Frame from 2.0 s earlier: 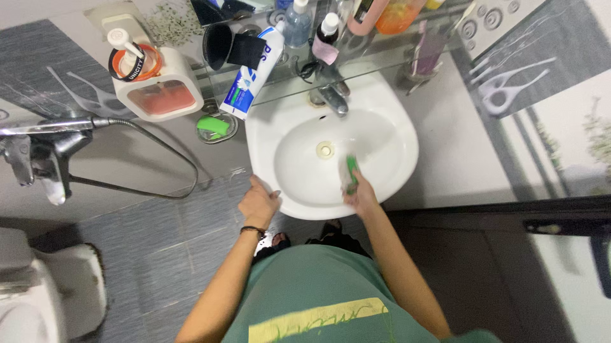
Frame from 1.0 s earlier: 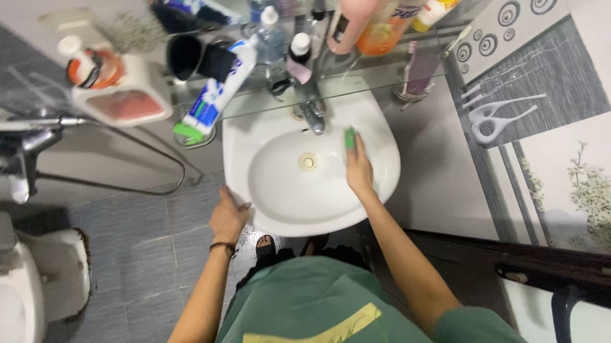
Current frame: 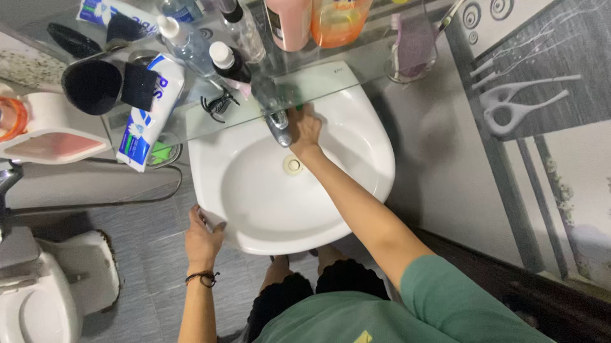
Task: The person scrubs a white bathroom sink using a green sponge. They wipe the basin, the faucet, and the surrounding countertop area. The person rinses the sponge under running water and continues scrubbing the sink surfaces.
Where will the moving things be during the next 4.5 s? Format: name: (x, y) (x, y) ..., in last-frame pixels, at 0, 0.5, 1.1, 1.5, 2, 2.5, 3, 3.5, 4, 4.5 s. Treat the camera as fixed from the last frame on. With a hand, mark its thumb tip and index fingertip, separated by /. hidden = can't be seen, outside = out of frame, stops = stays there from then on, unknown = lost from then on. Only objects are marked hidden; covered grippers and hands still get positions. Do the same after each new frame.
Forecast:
green scrubbing sponge: (297, 103) (305, 142) (304, 182) (298, 169) (294, 178) (310, 159) (306, 166) (301, 149) (294, 125) (288, 144)
chrome faucet lever: (267, 95) (267, 95) (261, 106) (259, 113) stops
left hand: (225, 225)/(198, 206) (226, 216)/(198, 199) (261, 141)/(247, 117) (285, 162)/(294, 170) (285, 161)/(294, 160) (304, 150)/(305, 142) (301, 144)/(308, 150) (299, 150)/(302, 151) (286, 146)/(299, 146) (294, 150)/(304, 148)
right hand: (287, 123)/(291, 106) (306, 152)/(309, 131) (313, 173)/(301, 186) (301, 156)/(291, 167) (280, 146)/(279, 151) (264, 139)/(255, 142) (252, 161)/(239, 153) (303, 154)/(289, 156) (291, 131)/(294, 109) (288, 152)/(285, 131)

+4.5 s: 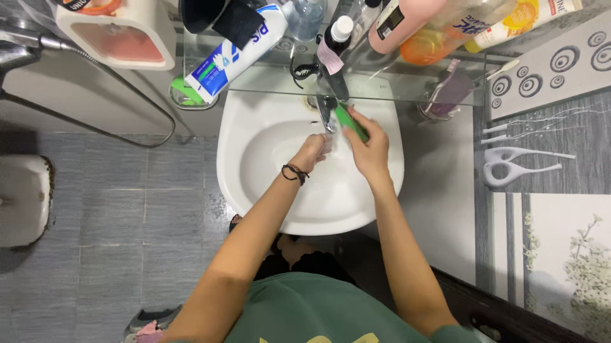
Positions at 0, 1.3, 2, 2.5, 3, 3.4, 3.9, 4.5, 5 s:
green scrubbing sponge: (349, 123) (368, 120) (372, 115) (364, 111) (371, 116) (370, 116) (373, 128) (342, 177) (331, 178)
left hand: (324, 137)/(332, 139) (327, 153)/(324, 153) (324, 151)/(323, 154) (322, 143)/(327, 147) (316, 138)/(322, 139) (319, 140)/(322, 141) (327, 133)/(329, 141) (309, 160)/(297, 149) (257, 164)/(253, 145)
right hand: (346, 131)/(352, 109) (384, 110)/(359, 107) (391, 105)/(372, 95) (384, 101)/(359, 93) (389, 107)/(359, 95) (389, 107)/(360, 92) (389, 123)/(358, 116) (337, 181)/(349, 176) (326, 194)/(326, 168)

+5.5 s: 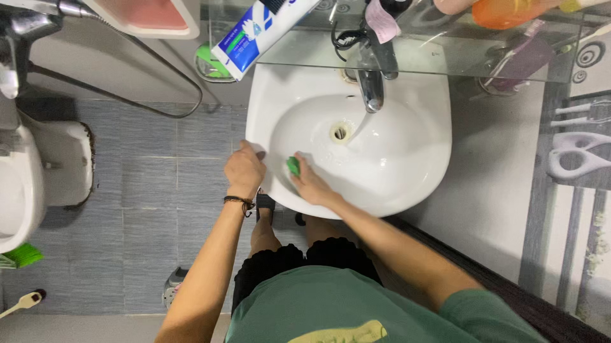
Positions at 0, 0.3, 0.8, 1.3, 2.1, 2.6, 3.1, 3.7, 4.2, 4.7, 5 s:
green scrubbing sponge: (294, 167) (286, 163) (310, 136) (347, 139) (372, 135) (336, 112) (325, 50) (328, 59) (292, 65) (256, 72) (243, 144)
left hand: (260, 156)/(245, 150) (262, 157)/(242, 147) (262, 151)/(246, 148) (260, 149)/(245, 146) (368, 111)/(373, 122) (296, 133)/(297, 117) (259, 147)/(249, 148) (256, 147)/(245, 149) (256, 148)/(245, 150) (247, 141)/(246, 139) (215, 134)/(222, 133)
right hand: (289, 165)/(297, 143) (290, 168)/(297, 145) (304, 151)/(313, 129) (339, 148)/(356, 127) (383, 129)/(365, 133) (332, 119)/(344, 100) (320, 76)/(321, 48) (311, 75)/(318, 49) (289, 78)/(298, 68) (269, 86)/(262, 71) (248, 154)/(228, 136)

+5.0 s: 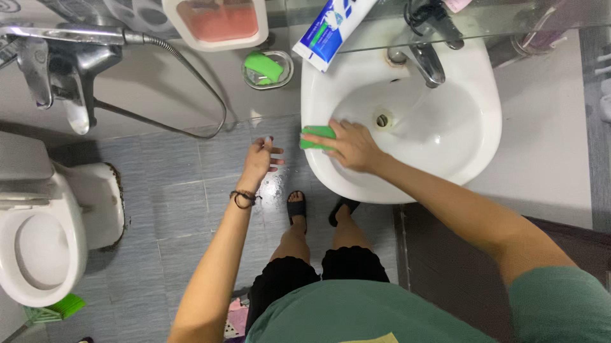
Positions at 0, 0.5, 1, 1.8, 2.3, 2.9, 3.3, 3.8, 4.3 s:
green scrubbing sponge: (318, 137) (313, 129) (336, 146) (464, 148) (391, 105) (464, 45) (465, 44) (467, 20) (493, 54)
left hand: (270, 138)/(272, 136) (283, 129)/(284, 127) (320, 142)/(306, 109) (393, 89)/(398, 108) (373, 112)/(363, 80) (340, 114)/(311, 94) stops
right hand: (323, 147)/(303, 132) (317, 149)/(304, 126) (326, 160)/(340, 140) (452, 163)/(471, 138) (395, 100)/(383, 110) (444, 64)/(458, 43) (449, 64)/(455, 52) (447, 42)/(477, 9) (479, 39)/(491, 38)

